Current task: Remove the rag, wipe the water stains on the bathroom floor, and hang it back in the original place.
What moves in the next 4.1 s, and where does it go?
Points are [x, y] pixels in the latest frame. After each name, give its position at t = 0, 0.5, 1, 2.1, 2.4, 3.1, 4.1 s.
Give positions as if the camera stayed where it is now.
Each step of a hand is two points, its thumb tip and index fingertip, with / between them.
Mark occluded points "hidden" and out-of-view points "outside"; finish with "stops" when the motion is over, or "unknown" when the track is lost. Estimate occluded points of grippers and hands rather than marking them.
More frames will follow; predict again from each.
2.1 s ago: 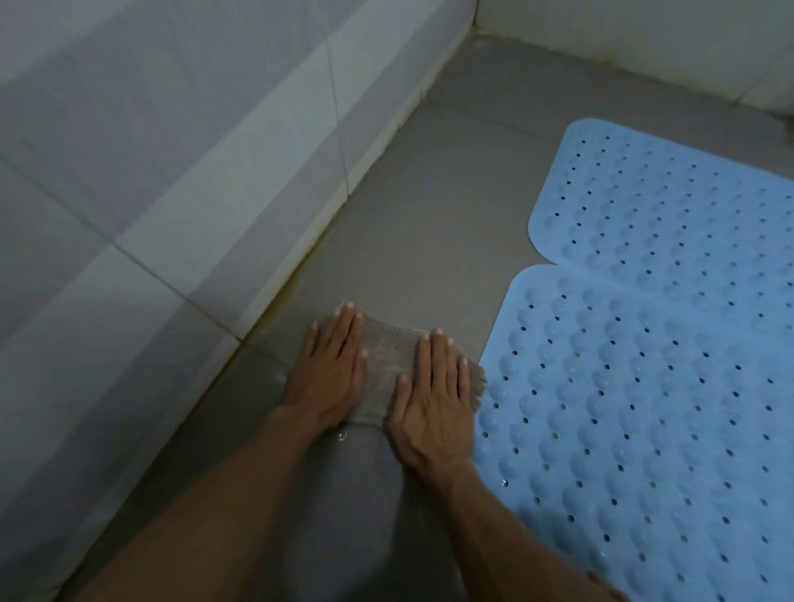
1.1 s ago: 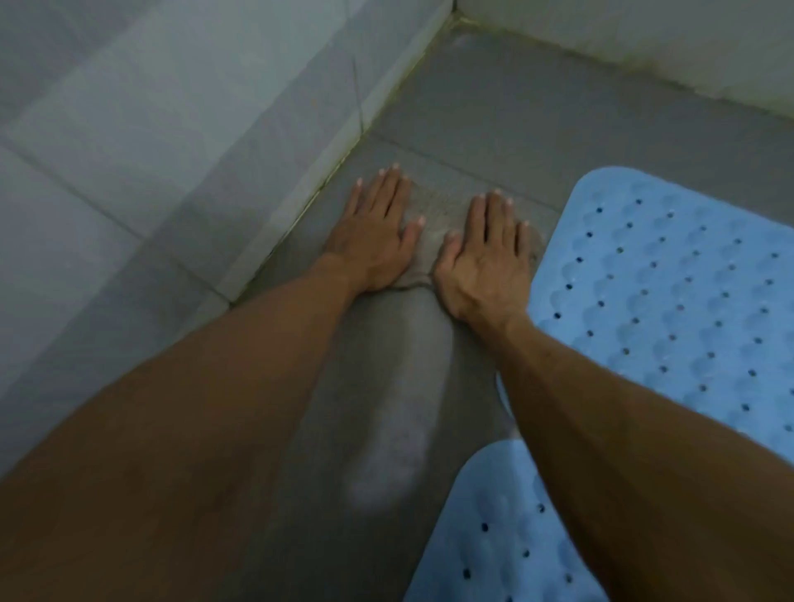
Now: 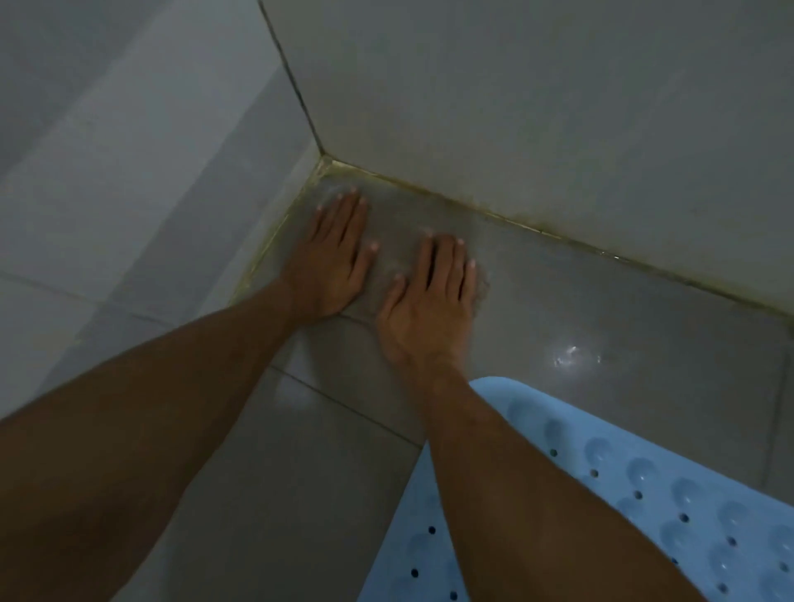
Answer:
gray-brown rag: [387, 263] [409, 263] [760, 400] outside outside outside hidden
left hand: [371, 243]/[358, 206] [404, 237]/[374, 200] [736, 374]/[680, 312] outside outside outside unknown
right hand: [404, 277]/[437, 239] [432, 273]/[453, 233] outside outside outside outside unknown

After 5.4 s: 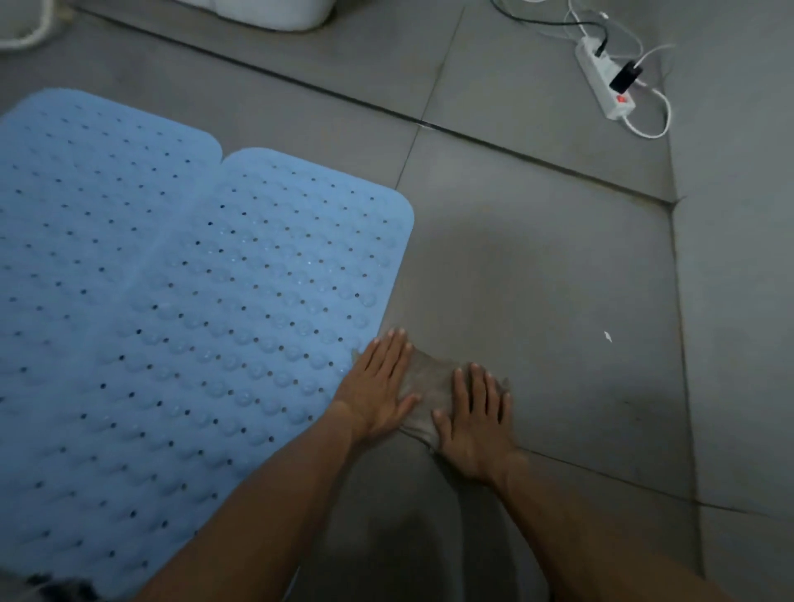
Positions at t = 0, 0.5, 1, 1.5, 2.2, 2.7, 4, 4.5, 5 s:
gray-brown rag: [428, 391] [369, 423] [379, 184] hidden hidden hidden hidden hidden hidden
left hand: [417, 389]/[401, 342] [320, 395]/[324, 384] [350, 193]/[342, 172] unknown
right hand: [437, 406]/[460, 370] [384, 406]/[395, 390] [407, 171]/[416, 179] outside unknown

